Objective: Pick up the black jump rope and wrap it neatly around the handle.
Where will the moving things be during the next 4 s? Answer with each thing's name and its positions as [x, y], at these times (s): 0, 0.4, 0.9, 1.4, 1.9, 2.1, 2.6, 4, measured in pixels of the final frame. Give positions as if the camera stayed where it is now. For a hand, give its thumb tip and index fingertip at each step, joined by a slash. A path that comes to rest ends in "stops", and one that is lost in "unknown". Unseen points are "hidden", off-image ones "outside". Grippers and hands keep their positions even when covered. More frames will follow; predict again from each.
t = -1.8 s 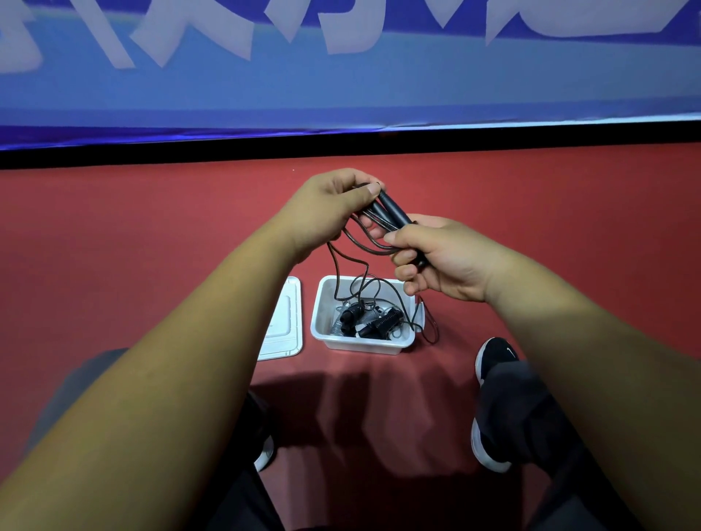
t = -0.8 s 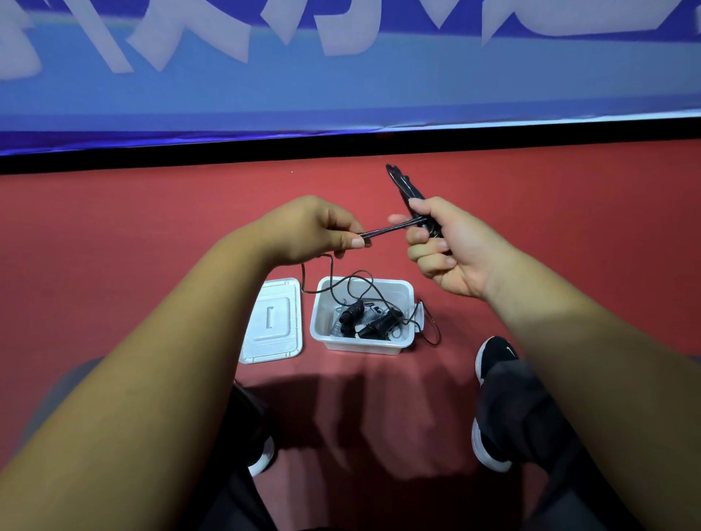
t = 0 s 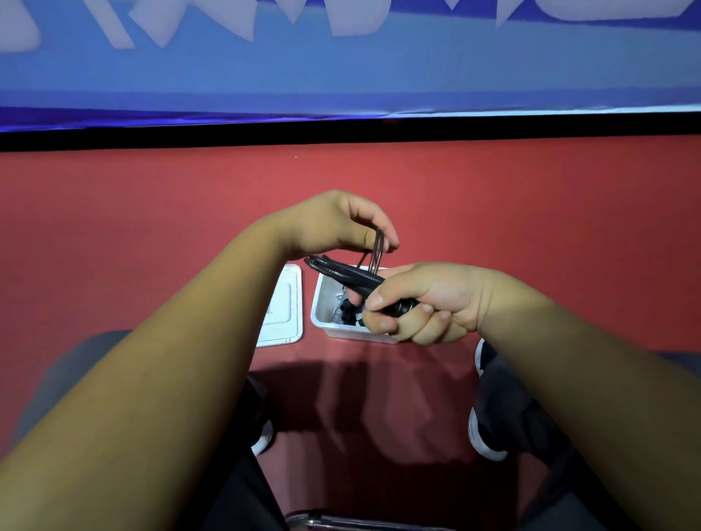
black jump rope: [370, 287] [381, 275] [397, 226] [446, 124] hidden hidden hidden [347, 233]
left hand: [378, 245]/[389, 242] [370, 239]/[386, 232] [350, 241]/[347, 248] [376, 206]/[384, 194] unknown
right hand: [370, 311]/[368, 315] [375, 296]/[372, 288] [377, 224]/[383, 235] [445, 91]/[415, 120] unknown

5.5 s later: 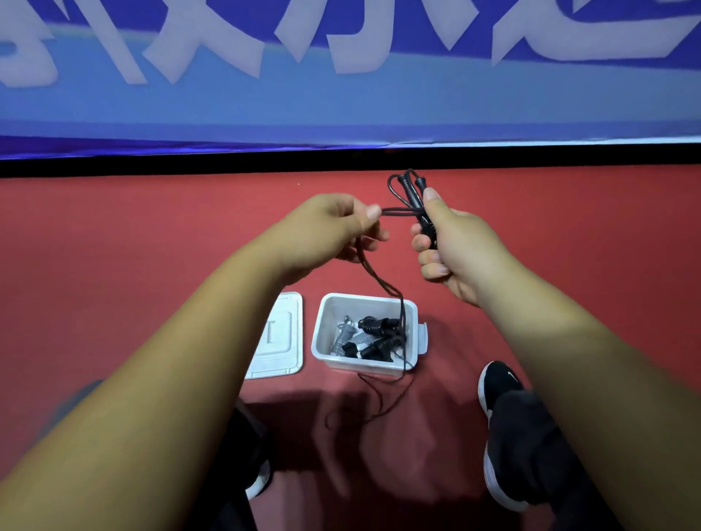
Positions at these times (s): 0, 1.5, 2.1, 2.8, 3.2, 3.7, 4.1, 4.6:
black jump rope: [422, 217] [379, 276] [402, 245] [416, 231] [409, 234] [409, 237] [411, 233] [415, 229]
left hand: [376, 215]/[373, 230] [382, 248]/[388, 241] [361, 245]/[382, 228] [372, 184]/[367, 222] [383, 204]/[392, 204] [386, 210]/[395, 215] [372, 190]/[374, 225] [367, 253]/[379, 242]
right hand: [427, 191]/[417, 227] [381, 308]/[386, 295] [391, 262]/[389, 253] [397, 243]/[397, 234] [386, 247]/[389, 246] [388, 249]/[398, 253] [390, 242]/[397, 244] [416, 187]/[403, 231]

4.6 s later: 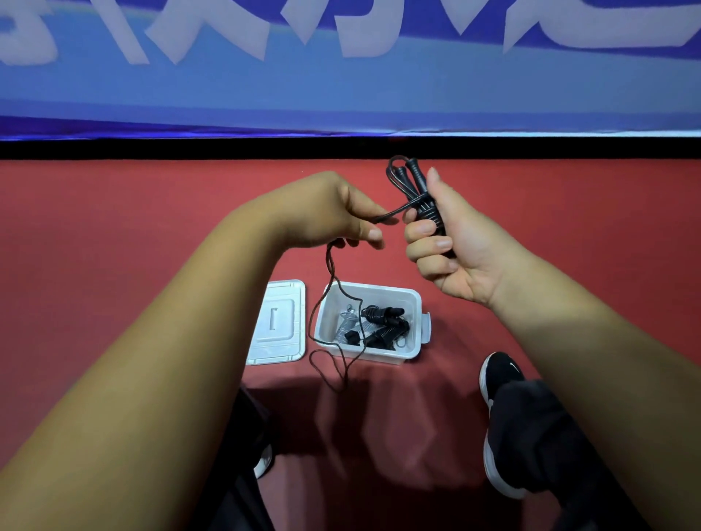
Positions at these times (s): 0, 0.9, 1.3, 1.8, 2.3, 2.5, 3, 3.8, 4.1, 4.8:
black jump rope: [427, 212] [431, 202] [444, 199] [407, 230] [393, 277] [389, 286] [410, 236] [442, 210] [431, 217] [423, 217]
left hand: [377, 236]/[389, 226] [339, 186]/[355, 195] [353, 212]/[382, 206] [342, 222]/[348, 230] [388, 229]/[392, 232] [380, 210]/[387, 208] [336, 221]/[356, 211] [391, 209]/[396, 202] [344, 213]/[362, 217] [370, 253]/[373, 242]
right hand: [429, 169]/[415, 215] [424, 176]/[416, 206] [441, 177]/[430, 202] [396, 210]/[364, 252] [389, 269]/[333, 267] [377, 278]/[354, 297] [408, 207]/[386, 231] [451, 162]/[424, 206] [423, 188]/[413, 219] [409, 186]/[409, 225]

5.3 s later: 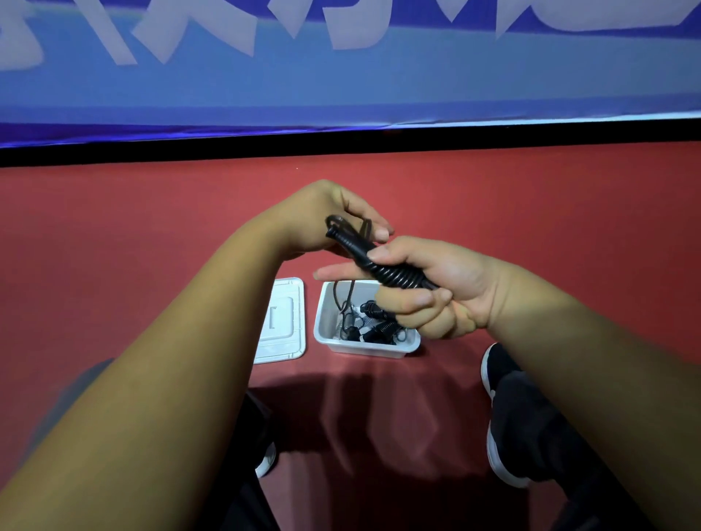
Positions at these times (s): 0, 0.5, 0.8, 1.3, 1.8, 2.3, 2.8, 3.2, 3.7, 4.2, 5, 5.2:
black jump rope: [392, 270] [407, 252] [404, 227] [429, 204] [412, 214] [386, 277] [411, 227] [412, 224] [427, 219] [407, 233] [423, 220] [432, 212]
left hand: [377, 240]/[383, 233] [374, 235]/[384, 222] [355, 246]/[359, 239] [381, 209]/[392, 205] [376, 231]/[366, 235] [378, 223]/[374, 218] [345, 220]/[366, 207] [376, 253]/[366, 241] [387, 181]/[381, 212] [380, 189]/[388, 196] [388, 172]/[388, 207] [386, 177]/[379, 215]
right hand: [372, 263]/[325, 281] [383, 256]/[383, 255] [382, 231]/[388, 233] [426, 170]/[413, 205] [405, 178]/[393, 229] [366, 272]/[333, 281] [391, 228]/[394, 238] [412, 180]/[392, 218] [418, 184]/[406, 215] [398, 200]/[377, 237] [416, 177]/[399, 222] [427, 170]/[412, 210]

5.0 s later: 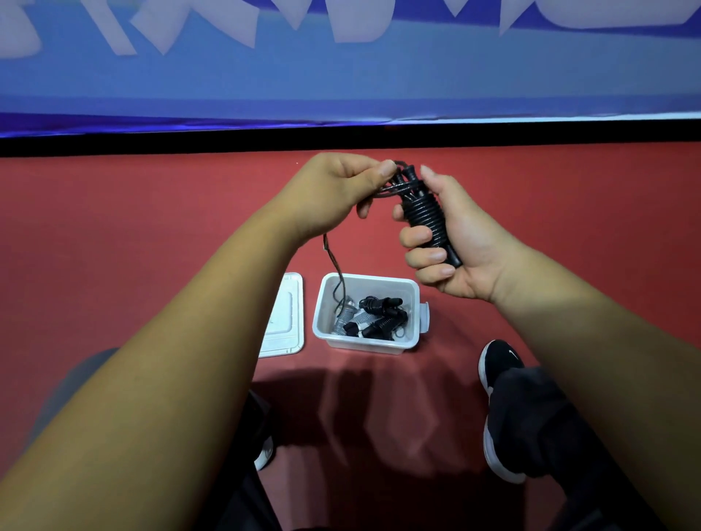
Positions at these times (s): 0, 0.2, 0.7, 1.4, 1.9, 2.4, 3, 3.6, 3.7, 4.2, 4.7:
black jump rope: [425, 215] [435, 207] [418, 223] [402, 262] [412, 232] [437, 218] [419, 226] [396, 283] [397, 282] [408, 260] [414, 246]
left hand: [391, 165]/[390, 200] [389, 170]/[381, 209] [369, 239]/[380, 244] [372, 212]/[382, 209] [368, 241]/[362, 234] [385, 226]/[392, 222] [366, 245]/[354, 245] [383, 234]/[391, 224] [384, 227]/[393, 217] [383, 212]/[397, 202] [369, 224]/[383, 206]
right hand: [420, 171]/[401, 216] [431, 163]/[414, 204] [406, 199]/[396, 238] [380, 244]/[379, 262] [404, 190]/[387, 221] [431, 180]/[414, 206] [407, 191]/[386, 236] [371, 258]/[385, 324] [370, 258]/[387, 309] [383, 236]/[382, 256] [394, 217]/[382, 235]

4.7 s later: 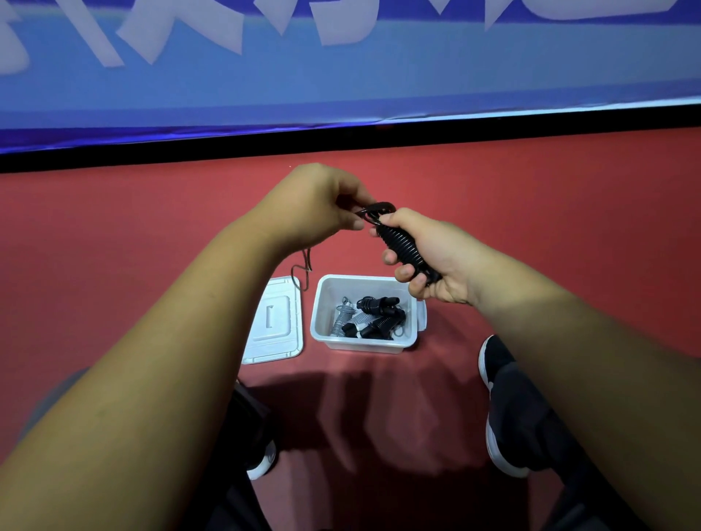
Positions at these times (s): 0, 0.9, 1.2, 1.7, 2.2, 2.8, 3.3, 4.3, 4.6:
black jump rope: [403, 245] [411, 238] [415, 232] [400, 240] [394, 286] [399, 268] [408, 245] [398, 267] [392, 299]
left hand: [358, 225]/[370, 207] [365, 199]/[370, 230] [359, 213]/[371, 223] [354, 256]/[362, 257] [360, 252]/[374, 255] [349, 223]/[371, 217] [369, 240]/[362, 246] [344, 270]/[359, 270] [357, 258]/[376, 261]
right hand: [382, 217]/[371, 236] [402, 198]/[395, 225] [405, 186]/[400, 219] [381, 206]/[373, 237] [364, 259]/[330, 295] [370, 240]/[370, 259] [396, 194]/[385, 231] [368, 235]/[346, 293] [357, 265]/[324, 314]

